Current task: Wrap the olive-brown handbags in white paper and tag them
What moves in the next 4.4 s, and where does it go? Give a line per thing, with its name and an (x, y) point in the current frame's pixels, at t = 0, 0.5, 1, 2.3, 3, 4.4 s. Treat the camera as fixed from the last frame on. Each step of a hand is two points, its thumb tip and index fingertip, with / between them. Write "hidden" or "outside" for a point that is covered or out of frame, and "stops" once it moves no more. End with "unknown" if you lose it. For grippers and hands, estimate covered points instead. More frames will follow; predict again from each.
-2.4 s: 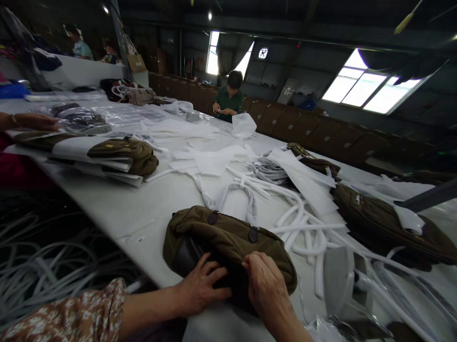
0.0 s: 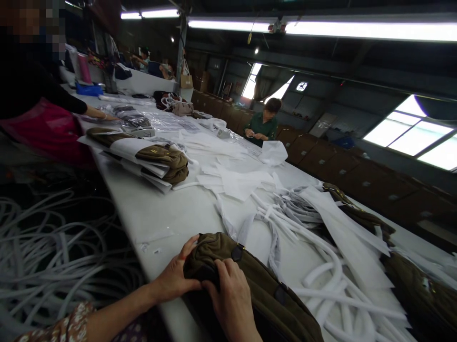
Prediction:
olive-brown handbag: (246, 293) (245, 288) (246, 283) (241, 311) (247, 306) (249, 314)
left hand: (200, 284)/(195, 233) (195, 266)/(209, 258) (192, 253)/(207, 252) (222, 305)/(246, 289) (226, 321)/(239, 304) (230, 297)/(236, 303)
right hand: (212, 277)/(214, 265) (209, 272)/(215, 263) (209, 266)/(214, 252) outside outside outside

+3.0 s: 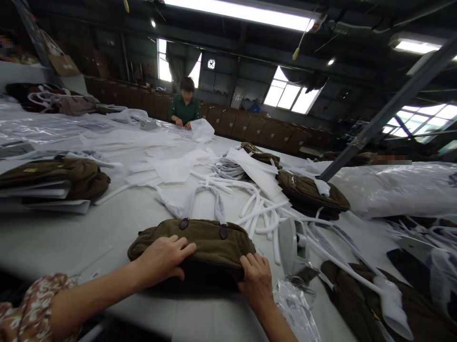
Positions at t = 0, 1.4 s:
left hand: (183, 272)/(189, 254) (182, 255)/(189, 256)
right hand: (239, 270)/(241, 272) outside/(199, 333)

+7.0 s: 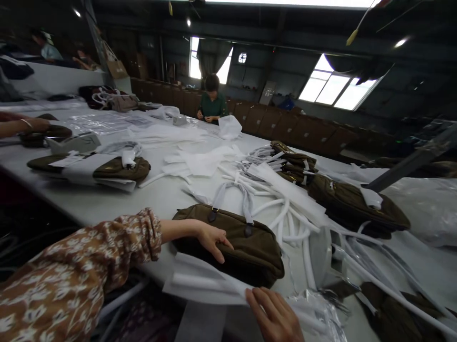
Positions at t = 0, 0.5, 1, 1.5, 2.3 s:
olive-brown handbag: (228, 245) (227, 242) (221, 238) (222, 242) (218, 237)
folded white paper sheet: (225, 288) (218, 264) (253, 279) (218, 266) (167, 247)
left hand: (219, 264)/(231, 250) (225, 263)/(232, 252) (210, 273)/(234, 252) (218, 262)/(232, 254) (218, 270)/(234, 268)
right hand: (261, 307)/(246, 294) (228, 270)/(224, 263) (222, 269)/(220, 267) (237, 273)/(229, 262) (235, 201)/(237, 204)

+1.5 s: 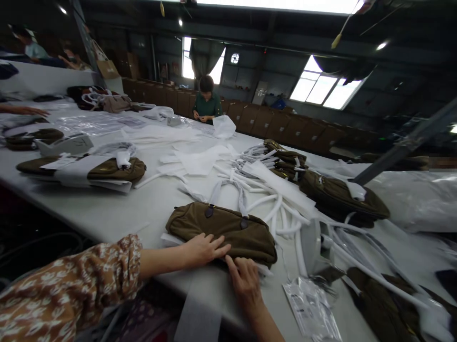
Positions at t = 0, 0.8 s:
folded white paper sheet: (218, 258) (168, 242)
left hand: (218, 254)/(231, 247) (218, 262)/(233, 259)
right hand: (236, 263)/(228, 253) (232, 197)/(234, 200)

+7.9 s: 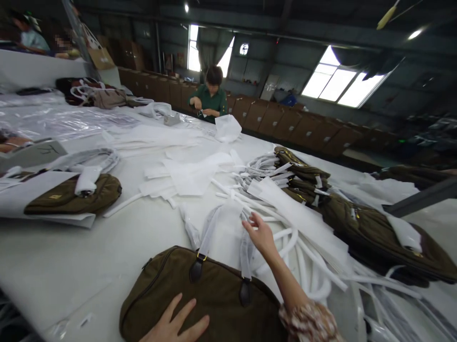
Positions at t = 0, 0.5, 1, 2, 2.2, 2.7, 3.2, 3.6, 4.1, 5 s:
olive-brown handbag: (204, 302) (201, 298) (202, 294) outside outside outside outside outside stops
long white paper strip: (228, 237) (229, 231) (229, 229) (208, 319) (204, 321) (208, 317) (205, 339) (206, 327) (208, 316) (207, 309)
left hand: (192, 340)/(206, 326) (189, 333)/(209, 331) (187, 334)/(204, 332) outside outside outside outside outside outside outside
right hand: (243, 224)/(248, 215) (244, 197)/(243, 198) (242, 192)/(240, 191) outside outside outside outside outside outside outside

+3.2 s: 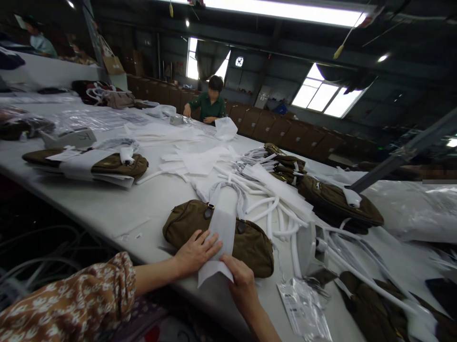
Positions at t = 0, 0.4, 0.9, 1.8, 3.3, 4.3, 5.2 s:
long white paper strip: (220, 242) (220, 237) (221, 231) (218, 240) (223, 238) (222, 238) (219, 239)
piece of clear tape: hidden hidden hidden (341, 273) (303, 265) (224, 221) (217, 227)
left hand: (211, 253)/(221, 244) (208, 251)/(209, 253) (208, 242)/(210, 237) (212, 267)/(223, 250) (216, 267)/(227, 246) (223, 266)/(229, 243) (216, 264)/(227, 251)
right hand: (227, 267)/(219, 258) (231, 243)/(226, 245) (219, 255)/(220, 238) (357, 270)/(344, 273) (303, 264)/(300, 268) (226, 205)/(227, 201) (338, 268)/(338, 278)

